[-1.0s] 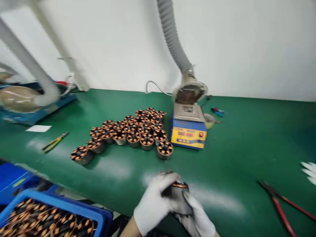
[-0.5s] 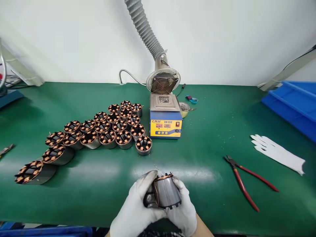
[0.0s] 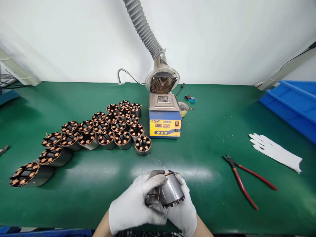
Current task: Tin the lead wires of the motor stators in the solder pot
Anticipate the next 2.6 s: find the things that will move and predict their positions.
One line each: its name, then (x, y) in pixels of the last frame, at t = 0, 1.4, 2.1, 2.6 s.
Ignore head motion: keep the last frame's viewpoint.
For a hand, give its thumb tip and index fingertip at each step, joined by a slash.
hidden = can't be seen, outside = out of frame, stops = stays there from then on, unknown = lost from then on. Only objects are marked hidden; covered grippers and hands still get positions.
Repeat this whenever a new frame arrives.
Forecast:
motor stator with copper windings: (171, 190) (157, 196) stops
left hand: (165, 217)/(169, 180) (148, 177)/(146, 172) (157, 177)/(155, 178) (162, 177)/(158, 171)
right hand: (176, 173)/(155, 178) (143, 209)/(160, 175) (146, 206)/(160, 169) (150, 203)/(162, 170)

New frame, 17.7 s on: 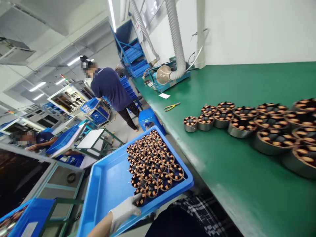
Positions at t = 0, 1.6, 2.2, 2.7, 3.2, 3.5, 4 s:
motor stator with copper windings: (140, 197) outside hidden hidden hidden hidden outside
left hand: (136, 211)/(146, 197) outside unknown

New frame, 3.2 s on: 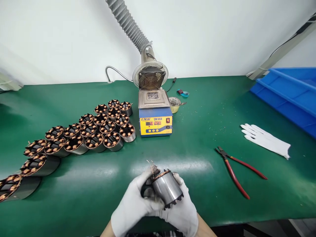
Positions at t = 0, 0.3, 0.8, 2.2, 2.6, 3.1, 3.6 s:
motor stator with copper windings: (167, 189) (169, 201) (157, 192) (155, 195) stops
left hand: (162, 199)/(160, 173) (138, 163)/(138, 157) (137, 170)/(142, 159) (155, 174)/(151, 161) (140, 160)/(139, 160) (142, 164)/(146, 165) (153, 173)/(148, 172)
right hand: (168, 188)/(154, 179) (172, 181)/(148, 195) (147, 207)/(159, 167) (148, 200)/(161, 165) (147, 200)/(159, 168) (147, 204)/(156, 171) (149, 203)/(158, 166)

